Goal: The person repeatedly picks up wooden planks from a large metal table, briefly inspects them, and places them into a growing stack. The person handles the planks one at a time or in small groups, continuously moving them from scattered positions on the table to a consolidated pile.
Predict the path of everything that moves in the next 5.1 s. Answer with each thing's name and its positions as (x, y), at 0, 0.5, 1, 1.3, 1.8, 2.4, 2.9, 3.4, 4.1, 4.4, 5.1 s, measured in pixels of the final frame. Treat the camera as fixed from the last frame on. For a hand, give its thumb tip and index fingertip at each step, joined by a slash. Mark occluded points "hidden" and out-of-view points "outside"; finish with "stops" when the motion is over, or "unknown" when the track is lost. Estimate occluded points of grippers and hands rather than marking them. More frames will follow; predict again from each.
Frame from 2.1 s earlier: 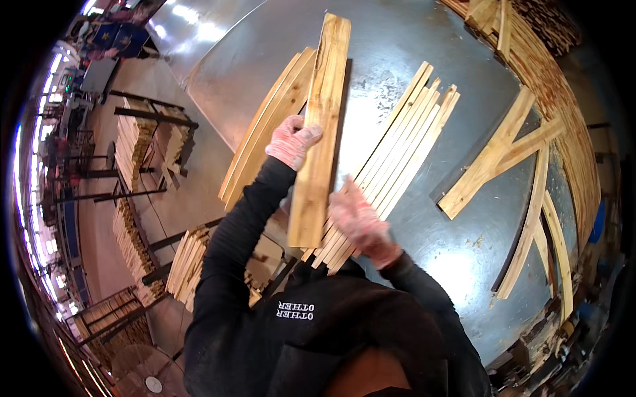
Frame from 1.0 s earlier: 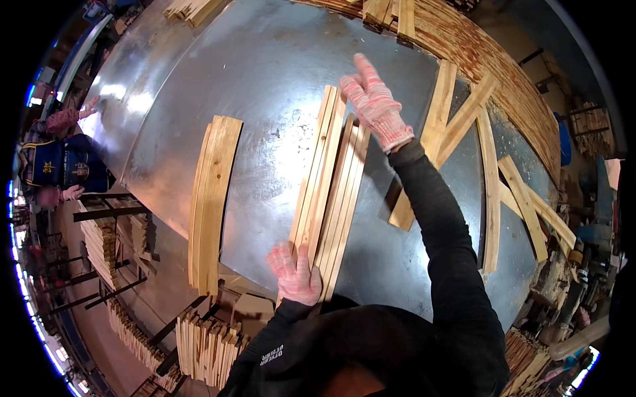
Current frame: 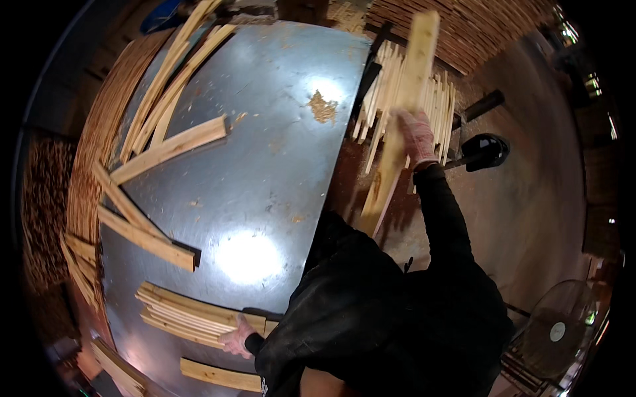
bundle of pale planks: (199, 318) (184, 329) (200, 331) (200, 326) (187, 372) stops
knotty wooden plank: (404, 124) (378, 112) hidden hidden hidden hidden hidden hidden hidden hidden hidden
bunch of wooden planks: (144, 239) (144, 239) (144, 239) (144, 239) (133, 233) (179, 250) (179, 279) (179, 307) (176, 303) (192, 299) (202, 305)
light wooden plank: (129, 205) (129, 205) (129, 205) (129, 205) (133, 210) (170, 197) hidden hidden hidden hidden hidden
long reddish wooden plank: hidden hidden hidden hidden hidden (162, 222) (162, 222) (162, 222) (162, 222) (165, 221) (202, 216)
left hand: (240, 318)/(217, 340) (226, 329)/(222, 351) (244, 327)/(238, 350) (250, 320)/(236, 343) (215, 310)/(210, 312) (203, 243)/(204, 242) (216, 274)/(218, 269) (196, 289)/(198, 284) (193, 300)/(195, 290) (199, 291)/(196, 291) (235, 309)/(224, 331)
right hand: (395, 109)/(393, 107) (376, 88)/(382, 97) (387, 54)/(391, 52) (243, 164)/(229, 143) (170, 243)/(152, 215) (209, 212)/(205, 196) (133, 220)/(110, 212) (215, 288)/(198, 271) (208, 273)/(190, 275) (176, 198)/(157, 172) (250, 200)/(251, 195)

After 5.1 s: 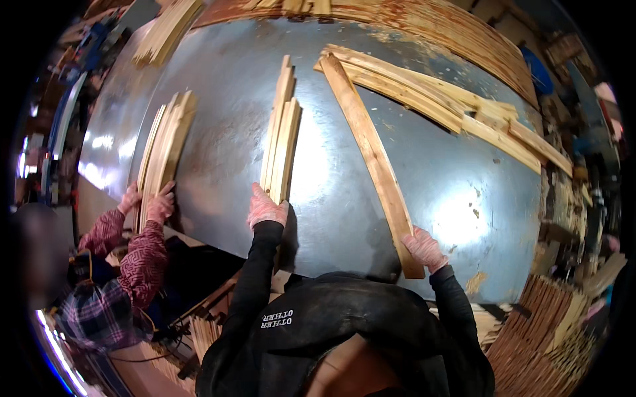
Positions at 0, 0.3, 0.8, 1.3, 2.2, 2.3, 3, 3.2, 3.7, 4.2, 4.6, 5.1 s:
bunch of wooden planks: (278, 154) (261, 170) (252, 133) (262, 119) (196, 151) (196, 151) (196, 151) (196, 151) hidden hidden hidden hidden
long reddish wooden plank: (377, 159) (465, 166) (473, 328) hidden hidden hidden hidden hidden hidden hidden hidden hidden
bunch of knotty planks: (397, 87) (397, 87) (397, 87) (397, 87) (363, 116) (355, 130) (317, 188) (326, 183) (331, 190) (284, 160) (281, 160) (306, 166)
reddish wooden plank: hidden hidden hidden hidden hidden hidden (459, 144) (459, 144) (459, 144) (449, 125) (404, 148) hidden
light wooden plank: hidden hidden hidden hidden hidden hidden (478, 122) (478, 122) (478, 122) (456, 105) (416, 128) (350, 118)
left hand: (282, 204)/(252, 186) (281, 216)/(256, 204) (264, 198)/(240, 189) (273, 188)/(255, 176) (377, 151)/(368, 151) (372, 145)/(364, 147) (313, 173)/(308, 179) (336, 180)/(325, 179) (339, 189)/(330, 184) (288, 187)/(275, 177) (288, 199)/(266, 179) (317, 186)/(273, 165)
right hand: (403, 235)/(404, 229) (446, 265)/(447, 257) (453, 323)/(452, 324) (458, 326)/(458, 327) (398, 95)/(410, 92) (392, 104)/(405, 101) (382, 202)/(386, 178) (370, 253)/(387, 219) (369, 177)/(379, 159) (440, 152)/(457, 142) (395, 183)/(399, 168) (329, 197)/(347, 176)

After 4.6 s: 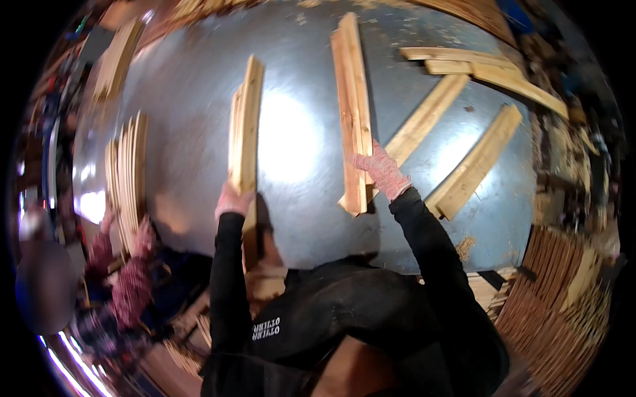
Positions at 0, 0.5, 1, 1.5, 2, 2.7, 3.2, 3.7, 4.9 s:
bunch of knotty planks: (243, 154) (265, 155) (254, 162) (250, 155) (233, 164) (233, 158) stops
light wooden plank: (359, 94) (283, 103) (201, 166) (195, 172) stops
pale wooden plank: (412, 134) (412, 134) (408, 145) (306, 166) hidden hidden hidden hidden hidden
small stack of yellow planks: (477, 164) (477, 164) (477, 164) (477, 164) (477, 164) (474, 167) (468, 161) (464, 160) (460, 169)
bunch of wooden planks: hidden hidden (396, 35) (396, 35) (396, 35) (424, 53) (447, 102) (356, 145) (348, 157)
left hand: (253, 192)/(230, 177) (270, 176)/(225, 167) (214, 204)/(203, 198) (271, 204)/(236, 187) (246, 235)/(215, 210) (371, 53)/(360, 30) (416, 143)/(405, 103) (352, 194)/(352, 191) (359, 188)/(351, 182)
right hand: (351, 157)/(357, 138) (282, 185)/(299, 159) (388, 145)/(428, 136) (294, 203)/(312, 167) (421, 65)/(426, 39) (439, 187)/(478, 191) (446, 181)/(482, 177) (404, 169)/(434, 149) (426, 222)/(464, 211)

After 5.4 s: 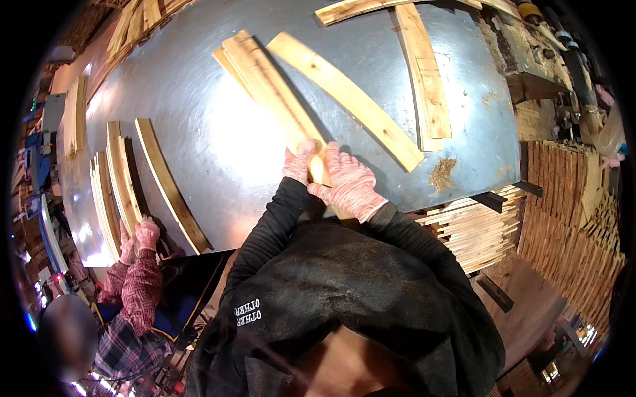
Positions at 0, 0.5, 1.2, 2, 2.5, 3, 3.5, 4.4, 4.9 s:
small stack of yellow planks: (425, 79) (425, 79) (373, 93) (273, 119) (241, 133) (265, 83) (235, 90) (192, 158) (166, 180)
bunch of wooden planks: (283, 109) (289, 121) (304, 102) (249, 133) (217, 149) (116, 205) stops
bunch of knotty planks: hidden hidden hidden hidden hidden outside (350, 7) (327, 79) (315, 94)
left hand: (307, 141)/(302, 137) (294, 144)/(294, 142) (337, 125)/(284, 121) (282, 155)/(232, 150) (233, 176)/(214, 175) (237, 198)/(226, 184) (226, 145)/(260, 130) (220, 195)/(227, 197) (199, 218)/(177, 223)
right hand: (317, 183)/(339, 142) (313, 153)/(324, 132) (365, 137)/(391, 111) (286, 171)/(292, 140) (244, 190)/(248, 180) (268, 128)/(283, 105) outside (332, 54)/(350, 38) (349, 67)/(361, 41)

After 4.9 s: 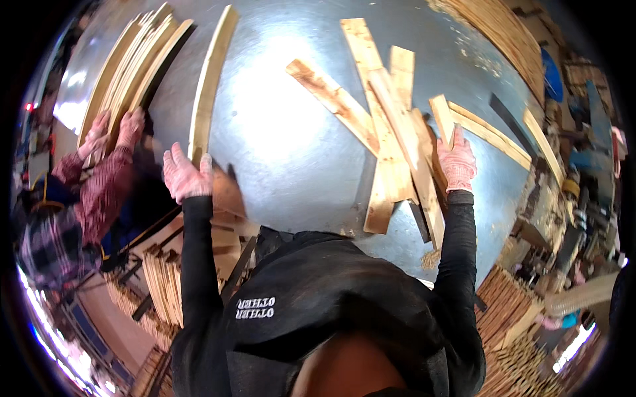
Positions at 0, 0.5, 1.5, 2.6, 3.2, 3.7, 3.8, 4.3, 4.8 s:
bunch of knotty planks: (393, 134) (356, 136) (317, 148) (286, 140) (235, 97) (267, 73) (264, 72) (228, 58) (228, 58)
plank with dark bark marks: (338, 104) (338, 104) (338, 104) (346, 127) hidden hidden hidden hidden hidden
yellow wooden plank: hidden (451, 190) (451, 190) (451, 190) (443, 185) (297, 71) hidden hidden hidden
long wooden plank: hidden hidden hidden (452, 61) (452, 61) (452, 61) (452, 61) (403, 77) (373, 79)
pinkish wooden plank: hidden hidden hidden hidden hidden hidden (543, 133) (543, 133) (499, 98)
left hand: (211, 157)/(186, 145) (361, 159)/(359, 150) (314, 132)/(312, 138) (280, 121)/(288, 128) (244, 92)/(217, 85) (209, 92)/(240, 90) (224, 91)/(251, 91) (397, 126)/(394, 124) (359, 129)/(358, 120)
right hand: (437, 140)/(458, 129) (407, 162)/(438, 143) (353, 180)/(380, 149) (330, 146)/(343, 134) (411, 167)/(428, 145) (288, 70)/(288, 61) (378, 50)/(394, 28) (412, 113)/(415, 113) (472, 94)/(474, 73)

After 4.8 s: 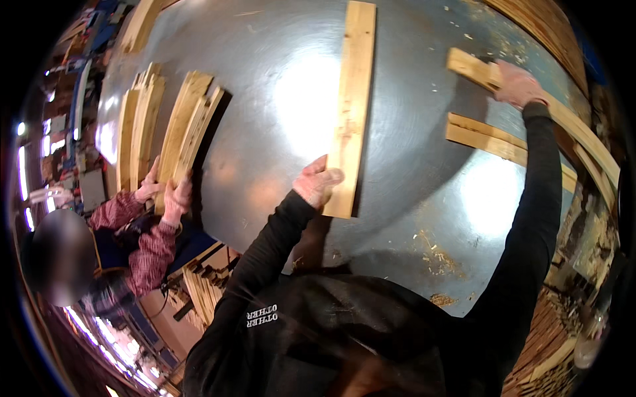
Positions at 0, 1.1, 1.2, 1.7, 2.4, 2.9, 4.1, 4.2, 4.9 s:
long wooden plank: (351, 109) (322, 165) (305, 159) (260, 166) (260, 166) (253, 148) (197, 139) stops
pinkish wooden plank: (527, 99) (272, 156) (267, 152) (215, 162) (137, 128) (124, 93) hidden hidden hidden
yellow knotty plank: (507, 147) (333, 162) (335, 160) (327, 169) (329, 179) (289, 161) (213, 142) stops
narrow knotty plank: hidden (489, 205) (489, 205) (489, 205) (489, 205) (489, 205) (486, 198) (461, 197) (264, 170)
bunch of wide planks: hidden hidden hidden hidden (267, 265) (267, 265) (534, 211) (498, 170) (249, 194)
left hand: (338, 176)/(341, 161) (291, 185)/(311, 179) (289, 189)/(294, 179) (233, 198)/(234, 193) (172, 149)/(168, 154) (279, 202)/(252, 177) (458, 146)/(487, 105) (419, 125)/(442, 82) (267, 190)/(291, 170)
right hand: (493, 96)/(493, 64) (332, 196)/(359, 171) (329, 203)/(354, 177) (314, 206)/(334, 177) (324, 225)/(343, 204) (294, 207)/(306, 179) (439, 234)/(469, 226) (435, 248)/(465, 239) (343, 95)/(391, 64)

